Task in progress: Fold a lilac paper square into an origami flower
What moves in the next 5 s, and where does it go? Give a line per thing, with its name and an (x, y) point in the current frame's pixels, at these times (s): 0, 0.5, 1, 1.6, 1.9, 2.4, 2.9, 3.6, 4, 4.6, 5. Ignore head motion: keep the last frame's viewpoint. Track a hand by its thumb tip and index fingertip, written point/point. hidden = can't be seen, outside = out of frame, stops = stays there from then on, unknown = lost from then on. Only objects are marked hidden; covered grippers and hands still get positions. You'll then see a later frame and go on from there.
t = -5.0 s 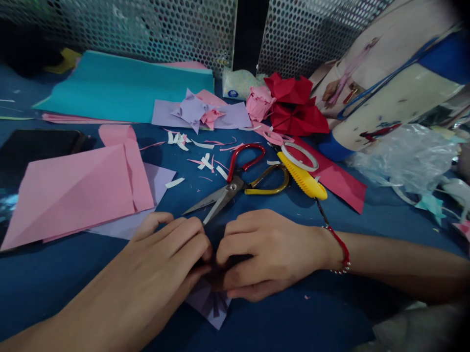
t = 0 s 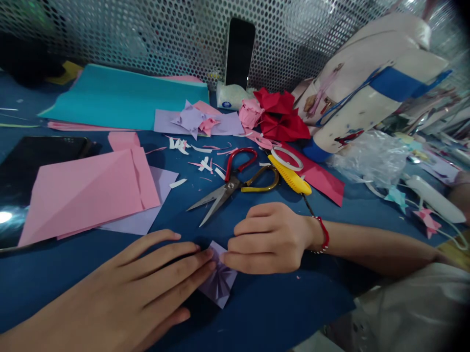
left hand: (197, 309)/(214, 271) (199, 307)/(216, 269) (198, 305)/(212, 272) (209, 305)/(225, 265) (195, 306)/(210, 274) (198, 307)/(216, 273) (200, 311)/(219, 274) (207, 315)/(223, 276) (203, 315)/(221, 278) (208, 309)/(225, 270) (210, 308)/(223, 271)
right hand: (223, 266)/(223, 259) (221, 252)/(219, 252) (219, 252)/(218, 249) (218, 261)/(223, 257) (211, 265)/(219, 261) (206, 271)/(215, 259) (205, 270)/(217, 261) (212, 266)/(217, 263) (206, 269)/(215, 254) (195, 267)/(212, 252) (194, 268)/(212, 253)

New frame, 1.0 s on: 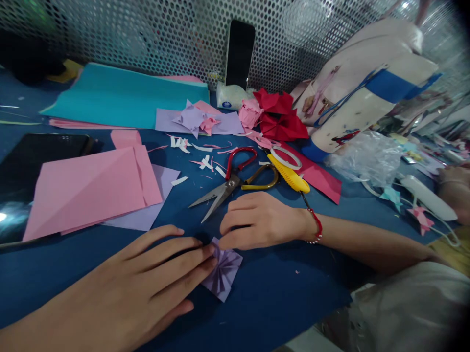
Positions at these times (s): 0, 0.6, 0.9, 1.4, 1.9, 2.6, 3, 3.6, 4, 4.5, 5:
left hand: (201, 298)/(214, 268) (211, 300)/(226, 261) (198, 298)/(212, 269) (200, 300)/(217, 268) (203, 303)/(221, 269) (209, 308)/(224, 271) (205, 308)/(222, 273) (210, 303)/(226, 265) (212, 302)/(224, 266) (213, 313)/(221, 274) (215, 312)/(221, 271)
right hand: (221, 247)/(219, 245) (219, 256)/(224, 252) (212, 260)/(220, 257) (208, 265)/(216, 254) (207, 264)/(218, 257) (214, 261)/(218, 259) (208, 263)/(216, 250) (197, 262)/(213, 249) (196, 262)/(213, 250) (206, 254)/(219, 248) (203, 255)/(220, 247)

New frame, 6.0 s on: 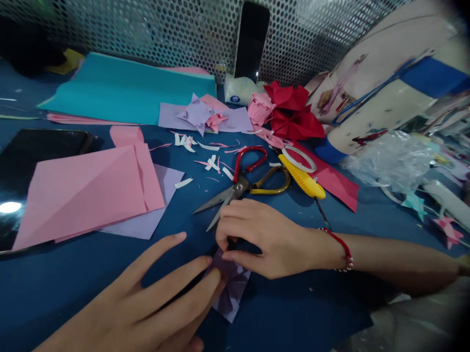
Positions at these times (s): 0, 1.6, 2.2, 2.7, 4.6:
left hand: (216, 325)/(214, 310) (212, 335)/(227, 287) (176, 277)/(203, 269) (190, 292)/(173, 295) unknown
right hand: (215, 253)/(230, 258) (226, 250)/(241, 256) (227, 255)/(245, 254) (224, 261)/(238, 258) (237, 291)/(238, 278)

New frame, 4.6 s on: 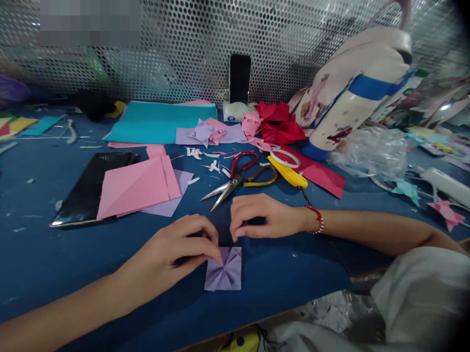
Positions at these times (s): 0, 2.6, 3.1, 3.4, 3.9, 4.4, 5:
right hand: (229, 244)/(234, 246) (212, 242)/(219, 244) (216, 242)/(221, 244) (218, 245)/(221, 244) (212, 244)/(218, 244) (211, 246)/(219, 245) (221, 245)/(223, 245)

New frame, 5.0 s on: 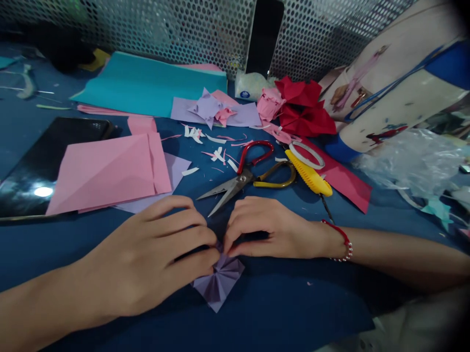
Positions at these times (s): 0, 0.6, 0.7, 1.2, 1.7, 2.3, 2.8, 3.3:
left hand: (209, 253)/(214, 260) (197, 254)/(207, 268) (198, 256)/(205, 269) (195, 249)/(209, 260) (193, 263)/(209, 270) (206, 311)/(215, 282) (179, 288)/(197, 279) (172, 288)/(191, 275)
right hand: (219, 265)/(222, 259) (219, 265)/(216, 264) (218, 266)/(215, 264) (221, 262)/(218, 259) (220, 273)/(222, 268) (224, 265)/(221, 260) (224, 261)/(226, 262) (223, 281)/(223, 264)

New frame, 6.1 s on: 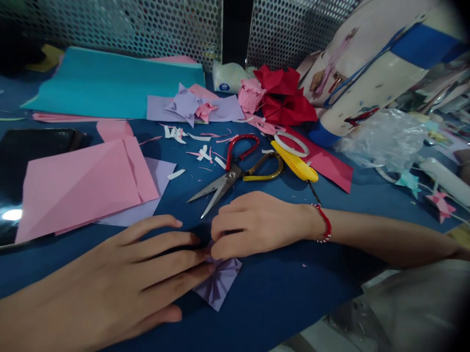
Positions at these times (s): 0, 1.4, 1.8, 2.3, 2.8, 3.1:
folded lilac paper square: (215, 276) (206, 276) (210, 268) stops
left hand: (186, 307)/(212, 275) (210, 261)/(200, 252) (202, 254)/(207, 259) (189, 252)/(211, 259) (183, 273)/(209, 263) (183, 272)/(214, 264)
right hand: (212, 249)/(215, 251) (200, 251)/(211, 247) (210, 253)/(212, 245) (210, 249)/(218, 246) (205, 253)/(212, 243) (211, 243)/(215, 245)

